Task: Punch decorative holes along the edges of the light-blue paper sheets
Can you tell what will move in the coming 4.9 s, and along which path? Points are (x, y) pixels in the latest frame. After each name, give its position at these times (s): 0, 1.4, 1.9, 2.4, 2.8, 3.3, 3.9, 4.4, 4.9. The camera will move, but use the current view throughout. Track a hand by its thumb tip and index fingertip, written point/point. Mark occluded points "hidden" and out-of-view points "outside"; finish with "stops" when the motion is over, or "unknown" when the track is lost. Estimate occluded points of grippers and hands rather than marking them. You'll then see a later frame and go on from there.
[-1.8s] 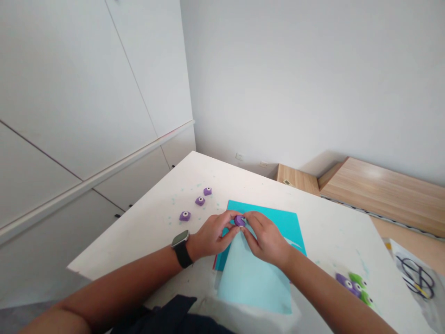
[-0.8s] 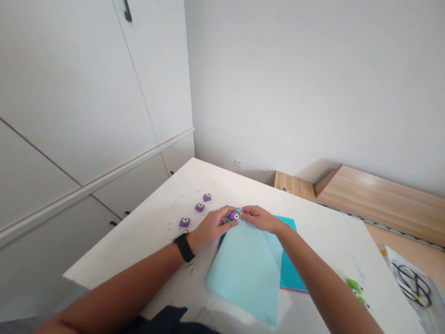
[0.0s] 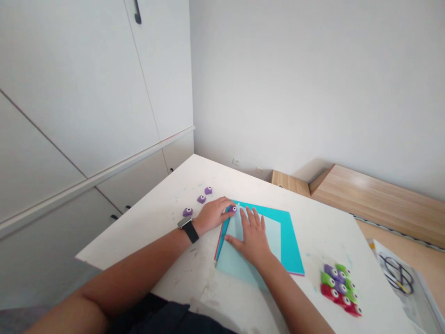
purple one-eyed craft punch: (232, 210) hidden hidden hidden (216, 201) stops
purple one-eyed craft punch: (330, 270) (330, 270) (330, 270) (330, 270) (329, 269) (330, 268) (258, 218) (245, 210) (245, 205)
left hand: (234, 214)/(236, 206) (237, 213)/(236, 200) (238, 214)/(238, 201) (237, 212)/(237, 202) (236, 213)/(237, 205) (236, 211)/(235, 209) (237, 210)/(237, 208) (214, 191)/(211, 184) (214, 192)/(212, 184)
right hand: (229, 235)/(241, 209) (370, 267)/(366, 259) (339, 269)/(340, 267) (334, 266)/(340, 268) (326, 267)/(337, 269) (329, 267)/(336, 267) (260, 223)/(261, 217) (245, 214)/(247, 209) (247, 211)/(247, 205)

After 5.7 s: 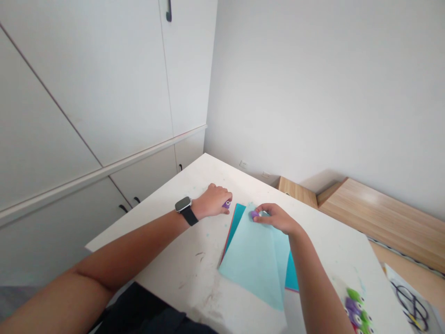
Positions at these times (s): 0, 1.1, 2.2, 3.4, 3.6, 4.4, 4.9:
light-blue paper sheet: (256, 256) (257, 264) (259, 252) (250, 263) (249, 265) (253, 274) (260, 267)
purple one-eyed craft punch: (254, 214) (261, 219) (254, 214) (246, 210) (245, 209) (242, 214) (243, 219)
left hand: (230, 213)/(230, 203) (228, 212)/(229, 202) (249, 218)/(244, 219) (246, 218)/(248, 208) (246, 215)/(246, 206) (246, 224)/(246, 212) (244, 226)/(245, 217)
right hand: (255, 220)/(255, 216) (265, 225)/(262, 222) (255, 218)/(256, 214) (245, 213)/(249, 210) (249, 213)/(250, 211) (253, 217)/(252, 213) (253, 216)/(250, 214)

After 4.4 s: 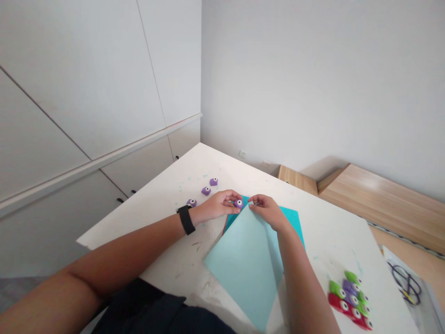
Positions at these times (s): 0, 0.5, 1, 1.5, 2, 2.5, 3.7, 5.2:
light-blue paper sheet: (249, 262) (257, 254) (257, 254) (258, 252) (260, 249) (254, 244) hidden (256, 241)
left hand: (241, 213)/(242, 201) (240, 216)/(241, 206) (240, 215)/(240, 206) (240, 215)/(240, 206) (239, 215)/(240, 206) (237, 211)/(237, 203) (238, 209)/(239, 202) (235, 206)/(240, 200)
right hand: (249, 206)/(248, 202) (249, 205)/(247, 203) (249, 204)/(246, 202) (247, 205)/(245, 204) (245, 204)/(243, 204) (242, 201)/(238, 200) unknown

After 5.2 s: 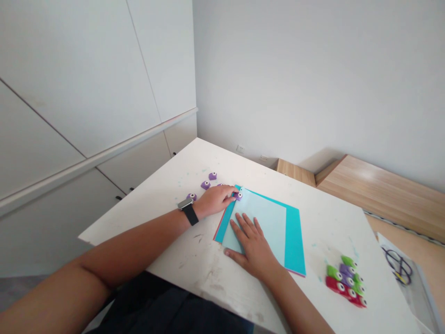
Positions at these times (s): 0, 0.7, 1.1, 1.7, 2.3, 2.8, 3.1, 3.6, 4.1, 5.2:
right hand: (228, 253)/(231, 222) (230, 255)/(232, 223) (255, 213)/(251, 200) (247, 203)/(239, 195) (241, 198)/(243, 199) (240, 199)/(246, 199) (239, 199)/(245, 198) (239, 196)/(243, 198) stops

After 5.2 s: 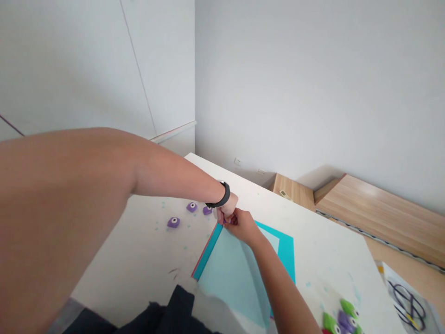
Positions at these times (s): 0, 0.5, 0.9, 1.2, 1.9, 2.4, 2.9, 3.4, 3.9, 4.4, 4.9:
light-blue paper sheet: (239, 273) (238, 269) (238, 270) (237, 270) (241, 266) (236, 275) (238, 278) (235, 273) (236, 273) (231, 278) (234, 274)
purple one-eyed craft punch: (230, 221) (230, 222) (227, 222) (226, 222) (226, 223) (223, 224) (224, 228) (227, 223) (224, 223) (220, 222) (224, 224)
right hand: (227, 225)/(228, 222) (227, 224)/(229, 223) (226, 225)/(228, 224) (236, 211)/(237, 216) (236, 226)/(235, 215) (225, 223)/(228, 224) (235, 221)/(237, 219) (238, 218)/(237, 218) (236, 220)/(236, 219) (232, 222)/(231, 219) (236, 219)/(236, 218)

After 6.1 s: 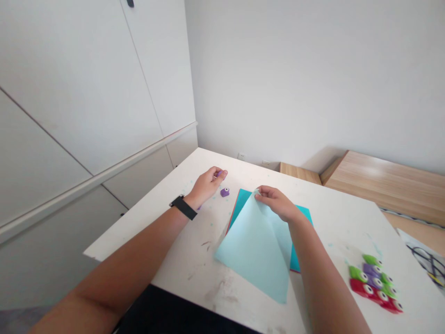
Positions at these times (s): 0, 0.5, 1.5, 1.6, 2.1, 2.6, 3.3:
light-blue paper sheet: (256, 247) (264, 243) (314, 246) (315, 246) (324, 253) (280, 234) (266, 244)
purple one-eyed craft punch: (218, 173) (223, 181) (220, 183) (220, 182) hidden hidden (218, 186)
left hand: (226, 174)/(225, 175) (231, 183)/(225, 181) (228, 183)/(224, 184) (227, 182)/(224, 184) (224, 182)/(222, 184) (241, 187)/(240, 188) (252, 205)/(249, 208)
right hand: (256, 196)/(258, 199) (256, 195)/(256, 197) (298, 168)/(289, 183) (298, 168)/(288, 183) (286, 176)/(285, 185) (269, 188)/(268, 193) (256, 194)/(256, 199)

